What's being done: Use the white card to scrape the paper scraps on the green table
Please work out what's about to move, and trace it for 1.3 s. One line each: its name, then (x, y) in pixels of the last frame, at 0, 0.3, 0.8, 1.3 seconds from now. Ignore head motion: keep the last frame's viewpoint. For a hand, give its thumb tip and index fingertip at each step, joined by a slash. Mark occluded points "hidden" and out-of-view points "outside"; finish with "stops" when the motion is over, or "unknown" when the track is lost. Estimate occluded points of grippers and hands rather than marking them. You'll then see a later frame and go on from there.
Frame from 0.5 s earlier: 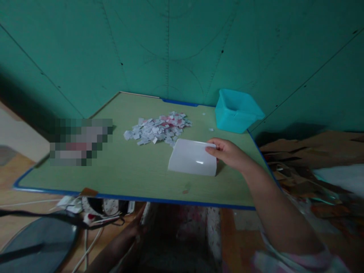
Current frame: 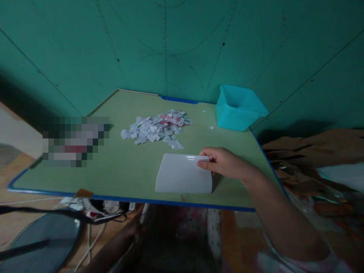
white card: (184, 173) (185, 167) (181, 175) (183, 182)
right hand: (198, 165)/(201, 166) (200, 161)/(202, 162) (196, 166)/(199, 167) (196, 172)/(201, 173)

